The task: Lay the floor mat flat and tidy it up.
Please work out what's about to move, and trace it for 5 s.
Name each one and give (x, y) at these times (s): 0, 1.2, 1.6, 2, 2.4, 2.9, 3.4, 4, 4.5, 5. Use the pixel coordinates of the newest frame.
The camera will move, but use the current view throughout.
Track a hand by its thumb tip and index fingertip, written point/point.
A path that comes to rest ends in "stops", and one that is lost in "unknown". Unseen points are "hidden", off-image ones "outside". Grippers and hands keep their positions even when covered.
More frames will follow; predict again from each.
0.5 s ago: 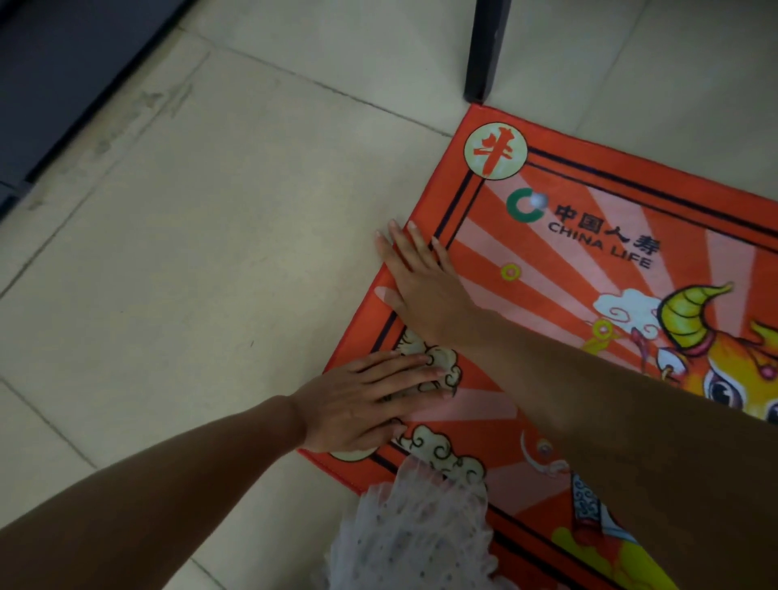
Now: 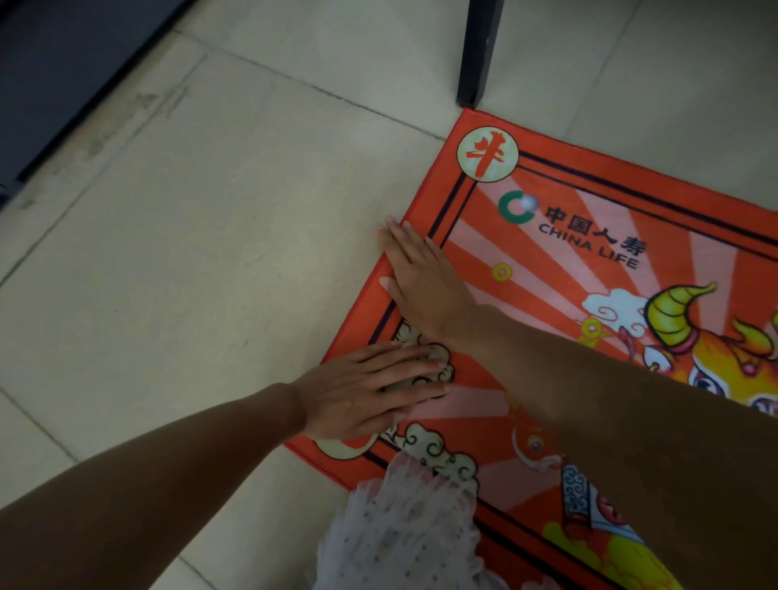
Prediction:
left hand: (405, 408)/(439, 374) (645, 341)/(667, 308) outside outside outside outside outside outside outside outside
right hand: (385, 274)/(386, 222) (670, 265)/(691, 218) outside outside outside outside outside outside outside outside

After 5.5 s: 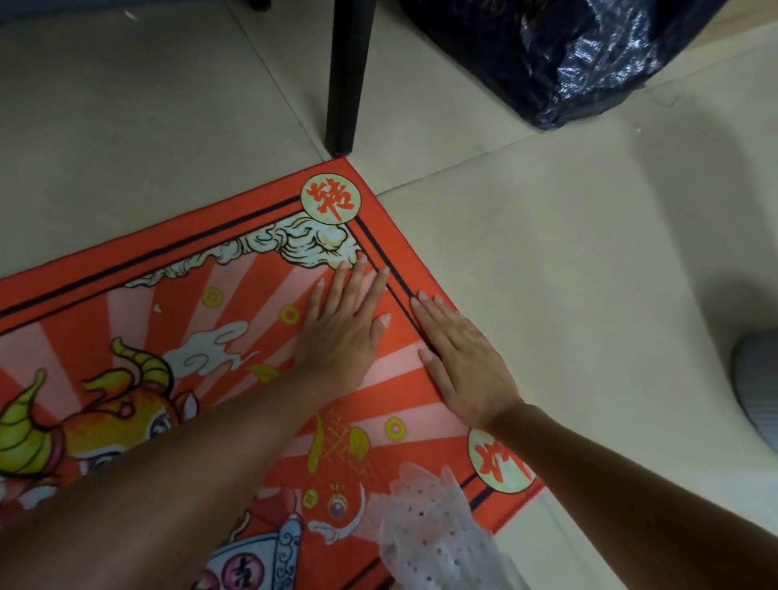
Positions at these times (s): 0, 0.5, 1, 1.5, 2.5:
left hand: (384, 312)/(380, 266) (432, 397)/(427, 344) (449, 424)/(445, 368) (452, 423)/(446, 368) (408, 396)/(416, 340)
right hand: (425, 346)/(421, 301) (465, 389)/(456, 344) (482, 420)/(480, 369) (481, 421)/(478, 368) (443, 389)/(432, 350)

